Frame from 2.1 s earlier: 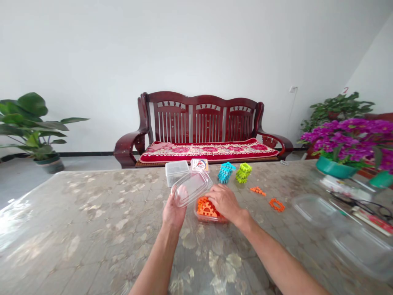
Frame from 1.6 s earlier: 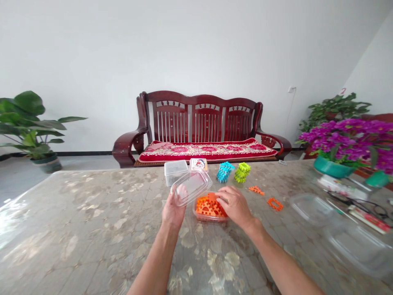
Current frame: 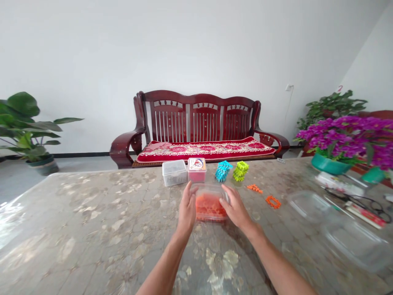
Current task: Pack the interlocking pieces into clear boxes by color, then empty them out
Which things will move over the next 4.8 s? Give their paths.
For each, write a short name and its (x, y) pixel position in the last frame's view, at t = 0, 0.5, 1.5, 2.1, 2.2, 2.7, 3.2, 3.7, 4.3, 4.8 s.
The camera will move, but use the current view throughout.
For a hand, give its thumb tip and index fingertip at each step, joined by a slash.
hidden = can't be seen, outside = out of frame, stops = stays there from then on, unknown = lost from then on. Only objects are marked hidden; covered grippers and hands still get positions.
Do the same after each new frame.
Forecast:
clear plastic lid: (208, 197) (210, 202) (211, 202) (209, 202) (209, 203) (185, 189) (177, 186) (179, 186) stops
left hand: (194, 196)/(191, 183) (196, 200)/(194, 188) (198, 198)/(198, 188) (191, 188)/(190, 184) (192, 191)/(193, 189) (172, 193)/(172, 198) (172, 196)/(169, 192) (175, 193)/(172, 188) stops
right hand: (222, 198)/(220, 186) (222, 198)/(219, 188) (223, 198)/(221, 189) (226, 199)/(223, 194) (227, 198)/(223, 194) (224, 200)/(221, 199) (217, 202)/(213, 199) (211, 198)/(209, 201) (213, 197)/(208, 197) (204, 217)/(198, 199)

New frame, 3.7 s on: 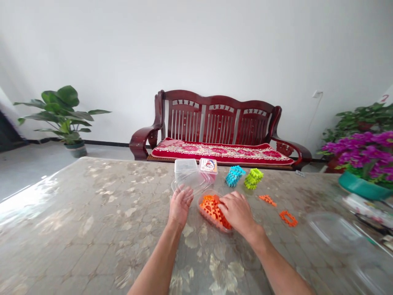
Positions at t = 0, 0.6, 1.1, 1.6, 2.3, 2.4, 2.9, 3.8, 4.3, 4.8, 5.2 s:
clear box of orange pieces: (216, 213) (216, 213) (216, 213) (213, 212) (211, 209) (211, 209) (208, 212) (210, 215) stops
left hand: (185, 191)/(183, 186) (185, 191)/(182, 186) (185, 191)/(183, 187) (181, 192)/(184, 187) (179, 190)/(181, 184) (178, 191)/(180, 185) (176, 191)/(178, 185) (179, 191)/(182, 185) stops
right hand: (220, 203)/(218, 205) (223, 201)/(217, 200) (212, 220)/(207, 201) (207, 219)/(204, 200) (230, 207)/(227, 200) (230, 200)/(225, 192) (230, 214)/(229, 222) (210, 200)/(206, 203) (211, 208)/(207, 207) (210, 202)/(206, 203) (213, 206)/(207, 201)

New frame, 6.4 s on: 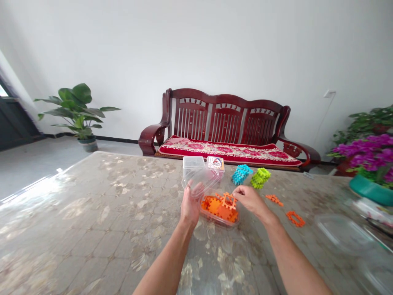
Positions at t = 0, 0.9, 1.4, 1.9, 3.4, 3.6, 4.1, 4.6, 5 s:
orange square frame piece: (229, 201) (222, 197) (217, 194) stops
right hand: (234, 194)/(233, 197) (225, 192)/(223, 188) (233, 211)/(233, 211) (230, 211)/(227, 213) (213, 202)/(211, 203) (214, 204)/(208, 204) (212, 203)/(211, 206) (215, 201)/(212, 205) (225, 202)/(220, 198)

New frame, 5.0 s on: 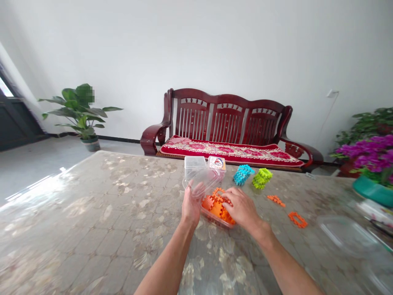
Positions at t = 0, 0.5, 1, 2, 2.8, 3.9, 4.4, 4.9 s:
right hand: (227, 202)/(221, 198) (223, 199)/(220, 200) (210, 210)/(206, 197) (231, 201)/(228, 198) (214, 213)/(209, 199) (220, 205)/(213, 196) (216, 202)/(214, 199) (224, 200)/(217, 197)

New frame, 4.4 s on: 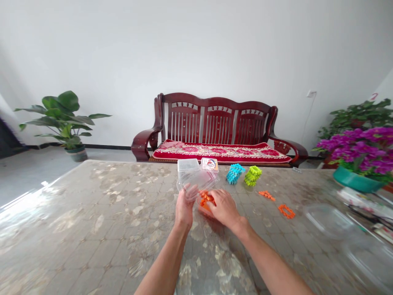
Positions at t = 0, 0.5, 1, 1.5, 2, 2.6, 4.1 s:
clear plastic lid: (196, 183) (197, 183) (197, 183) (197, 183) (197, 183) (212, 197) (214, 202)
left hand: (186, 189)/(189, 185) (186, 188)/(190, 185) (185, 189)/(190, 185) (186, 189)/(190, 185) (186, 189)/(191, 185) (197, 195)/(194, 182) (203, 193)/(205, 185)
right hand: (210, 201)/(208, 199) (217, 199)/(210, 197) (214, 206)/(210, 200) (211, 201)/(209, 199) (212, 200)/(205, 199) (230, 192)/(229, 182) (226, 192)/(220, 189)

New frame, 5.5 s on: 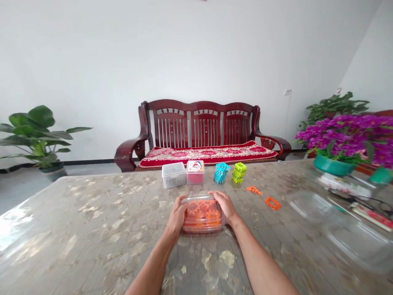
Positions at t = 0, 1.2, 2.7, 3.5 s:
clear plastic lid: (201, 211) (201, 205) (186, 193) (185, 193)
orange interlocking frame piece: hidden hidden (234, 191) (253, 197)
left hand: (186, 206)/(188, 197) (184, 204)/(184, 192) (172, 201)/(168, 193) (171, 200)/(167, 193)
right hand: (213, 193)/(208, 194) (218, 189)/(210, 192) (236, 195)/(236, 193) (202, 206)/(192, 211)

